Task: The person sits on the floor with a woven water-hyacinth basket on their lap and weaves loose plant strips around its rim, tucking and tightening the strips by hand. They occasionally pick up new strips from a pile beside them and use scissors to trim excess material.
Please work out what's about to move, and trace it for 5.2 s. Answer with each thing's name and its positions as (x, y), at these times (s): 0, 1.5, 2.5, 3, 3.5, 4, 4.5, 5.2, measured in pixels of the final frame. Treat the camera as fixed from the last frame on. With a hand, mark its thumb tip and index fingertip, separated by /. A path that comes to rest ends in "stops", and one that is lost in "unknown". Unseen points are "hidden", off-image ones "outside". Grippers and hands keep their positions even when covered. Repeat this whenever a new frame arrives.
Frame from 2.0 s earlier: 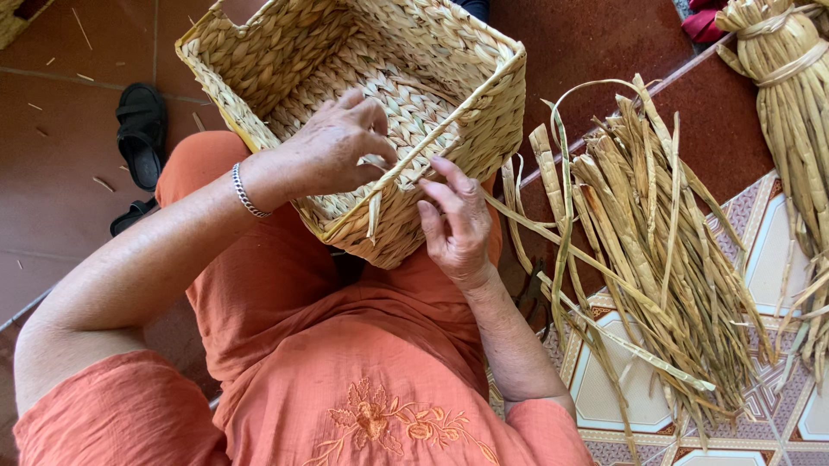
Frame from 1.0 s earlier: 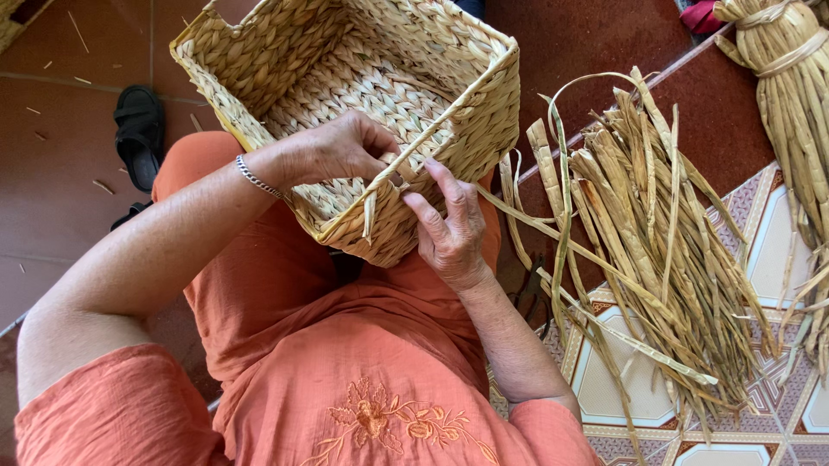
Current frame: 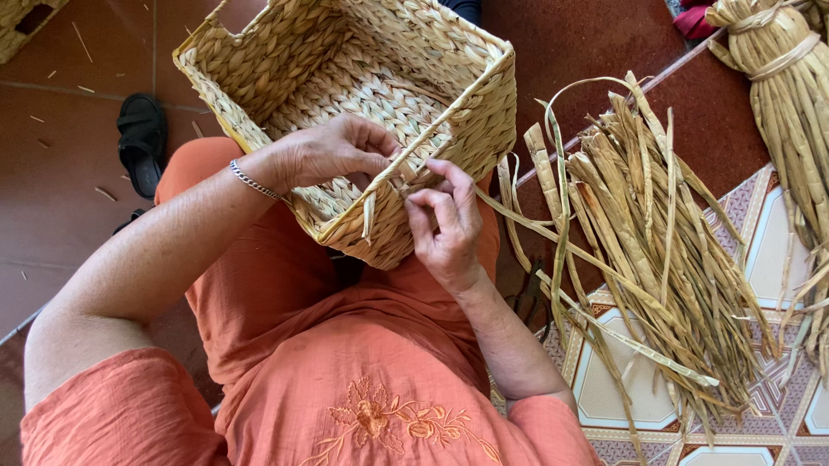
left hand: (398, 170)/(404, 170) (398, 194)/(381, 187) (393, 176)/(409, 171) (384, 163)/(392, 160) (387, 168)/(380, 169) (391, 186)/(403, 179) (392, 188)/(406, 181) (390, 189)/(413, 178)
right hand: (402, 197)/(416, 193) (402, 232)/(408, 231) (403, 189)/(393, 169) (424, 212)/(403, 192) (413, 202)/(399, 189) (423, 211)/(399, 190) (416, 223)/(410, 192) (400, 195)/(406, 197)

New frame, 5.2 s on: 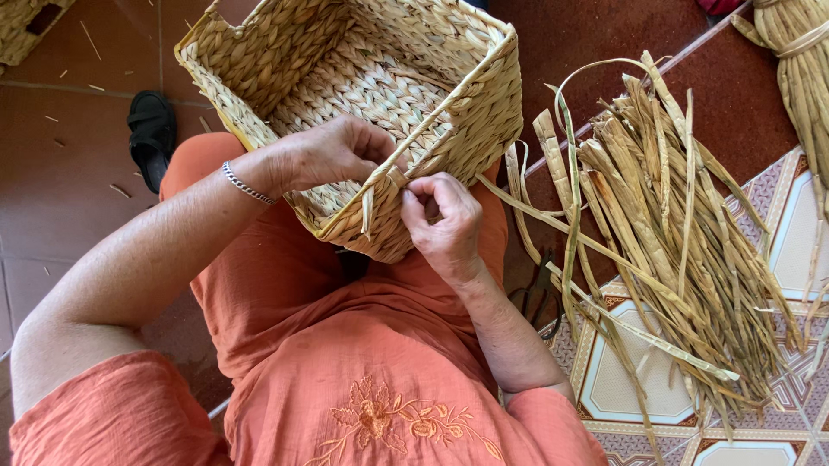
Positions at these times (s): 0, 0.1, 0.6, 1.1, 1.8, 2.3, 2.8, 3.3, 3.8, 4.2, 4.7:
woven water-hyacinth basket: (361, 105) (362, 105) (362, 106) (362, 108) (361, 107) (369, 125) (382, 161) (377, 143) (375, 133) stops
dark metal scissors: (539, 291) (539, 291) (539, 291) (539, 291) (539, 291) (541, 293) (543, 295) (546, 338) (465, 266) (448, 246) (443, 252)
left hand: (395, 182)/(419, 169) (392, 180)/(418, 163) (396, 186)/(395, 180) (391, 206)/(388, 187) (390, 197)/(392, 187) (398, 191)/(393, 157) (359, 194)/(364, 152) (371, 216)/(371, 164) (387, 256)/(408, 222) (384, 263)/(403, 237) (389, 283)/(399, 273)
right hand: (405, 187)/(412, 189) (408, 187)/(412, 192) (448, 204)/(423, 213) (397, 209)/(409, 223) (386, 207)/(401, 226) (503, 243)/(501, 253) (529, 303)/(548, 295) (544, 343)/(538, 309) (490, 279)/(425, 252) (469, 265)/(409, 261) (450, 280)/(408, 262)

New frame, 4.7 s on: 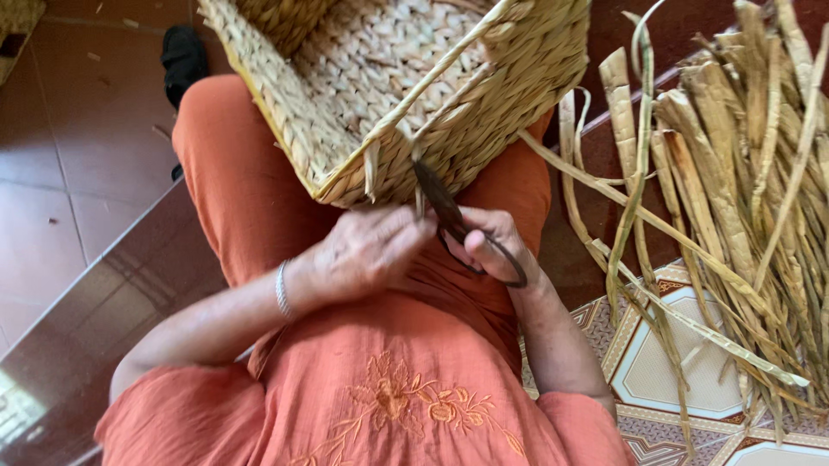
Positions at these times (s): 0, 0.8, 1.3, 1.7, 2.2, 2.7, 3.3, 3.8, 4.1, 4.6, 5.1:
woven water-hyacinth basket: (402, 71) (398, 54) (402, 50) (400, 46) (398, 43) (398, 45) (398, 42) (399, 38) (390, 37) (381, 30) (386, 21)
dark metal scissors: (456, 223) (554, 269) (560, 264) stops
left hand: (412, 244)/(422, 235) (377, 198)/(398, 159) (379, 108)/(381, 92) (385, 129)/(397, 116) (397, 131)/(405, 123) (402, 134)/(414, 121) (401, 143)/(411, 136) (406, 135)/(410, 140) (396, 141)/(395, 148) (346, 130)/(338, 134) (287, 95)/(283, 116)
right hand: (478, 247)/(435, 222) (547, 274)/(574, 241) (554, 265)/(580, 239) (519, 208)/(525, 190) (433, 163)/(404, 137) (431, 169)/(405, 146) (436, 171)/(411, 148) (402, 149)/(423, 143) (400, 153)/(409, 160) (357, 153)/(377, 148) (315, 125)/(334, 131)

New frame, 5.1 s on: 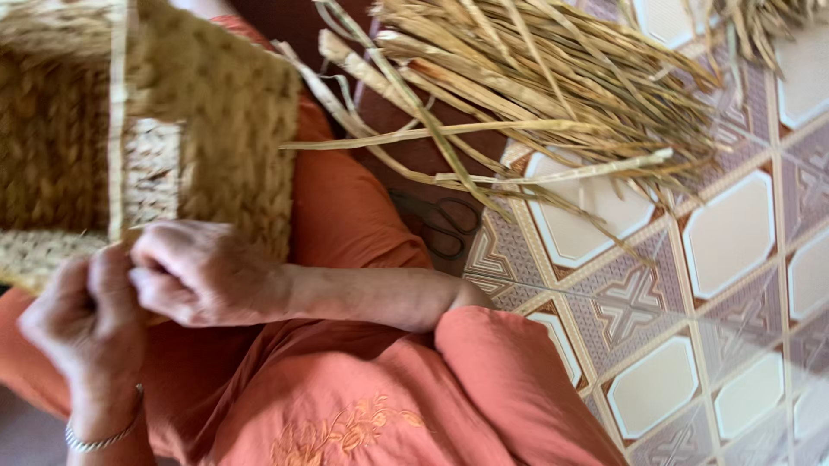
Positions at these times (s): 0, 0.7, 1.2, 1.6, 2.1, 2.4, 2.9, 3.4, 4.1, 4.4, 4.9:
woven water-hyacinth basket: (129, 149) (148, 130) (151, 125) (126, 144) stops
dark metal scissors: (434, 219) (434, 219) (434, 219) (434, 219) (434, 219) (434, 219) (434, 219) (434, 219) (434, 219) (434, 219) (453, 209)
long pale dried plant strip: (563, 175) (563, 175) (590, 174) (423, 195) (211, 288) (222, 308) (184, 324) (189, 425) (167, 464) (170, 459) (196, 436)
left hand: (102, 266)/(118, 284) (116, 223)/(135, 244) (99, 231)/(96, 227) (324, 244)/(306, 205) (123, 322)/(131, 307) (129, 374)/(128, 362) (74, 401)/outside (295, 264)/(279, 259) (316, 226)/(310, 219) (317, 214)/(322, 206) (325, 198)/(336, 194)
right hand: (128, 278)/(151, 269) (411, 155)/(409, 154) (509, 144)/(509, 151) (410, 187)/(417, 183) (333, 267)/(299, 267) (332, 167)/(325, 168) (334, 181)/(331, 160) (311, 234)/(314, 221) (322, 201)/(316, 200) (434, 176)/(437, 171) (455, 203)/(463, 179)

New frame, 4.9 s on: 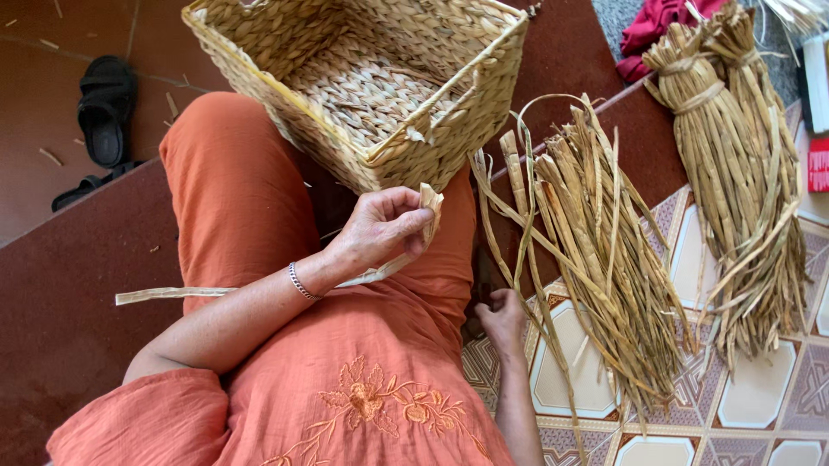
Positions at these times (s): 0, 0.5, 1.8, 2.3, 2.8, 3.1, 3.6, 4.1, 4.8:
dark metal scissors: (484, 295) (465, 275) (436, 268) (438, 270) (498, 253) (491, 282) (502, 264) stops
long pale dried plant strip: (236, 293) (229, 296) (222, 301) (225, 299) (227, 298) (249, 294) (300, 261) (462, 249) (391, 245)
left hand: (427, 214)/(432, 217) (425, 223)/(422, 226) (415, 220)/(418, 225) (418, 233)/(420, 236) (415, 232)/(415, 235) (433, 243)/(438, 244) (421, 254)/(415, 250) (348, 232)/(340, 235) (345, 237)/(328, 231)
right hand: (475, 295)/(492, 283) (442, 283)/(465, 243) (413, 279)/(438, 230) (416, 279)/(439, 228) (484, 245)/(506, 230) (478, 292)/(501, 269) (495, 249)/(490, 251) (578, 263)/(588, 256) (412, 252)/(418, 254)

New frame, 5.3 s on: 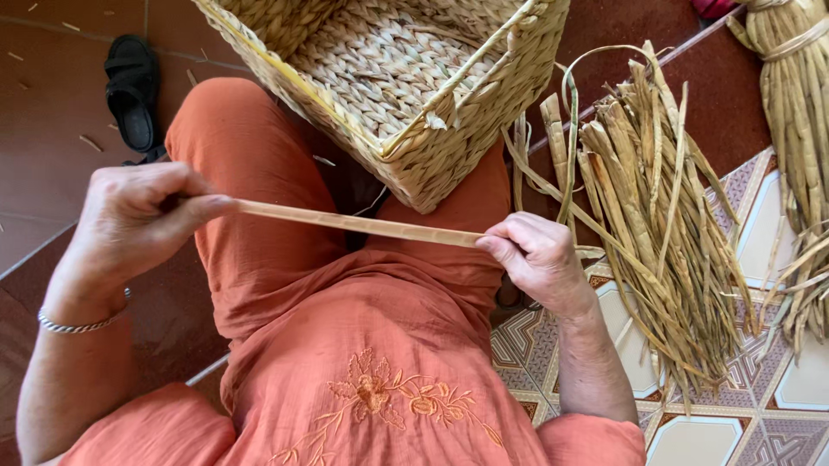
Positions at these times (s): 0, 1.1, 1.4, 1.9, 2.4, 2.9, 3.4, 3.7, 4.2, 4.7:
woven water-hyacinth basket: (391, 71) (391, 49) (391, 45) (388, 49) stops
long pale dried plant strip: (376, 227) (497, 189) (509, 177) (518, 201) (519, 203) (523, 197) (528, 191) (489, 207) (477, 154) (454, 161)
left hand: (227, 203)/(213, 201) (420, 185)/(414, 145) (429, 145)/(427, 104) (414, 125)/(411, 124) (417, 134)/(411, 139) (414, 129)/(427, 125) (417, 127)/(425, 123) (417, 123)/(420, 119) (383, 123)/(387, 124) (417, 138)/(420, 111)
right hand: (479, 242)/(488, 242) (470, 182)/(470, 184) (464, 152)/(461, 145) (442, 133)/(445, 137) (434, 137)/(444, 146) (433, 134)/(442, 139) (434, 131)/(439, 134) (445, 137)/(445, 132) (437, 140)/(450, 143) (452, 174)/(466, 177)

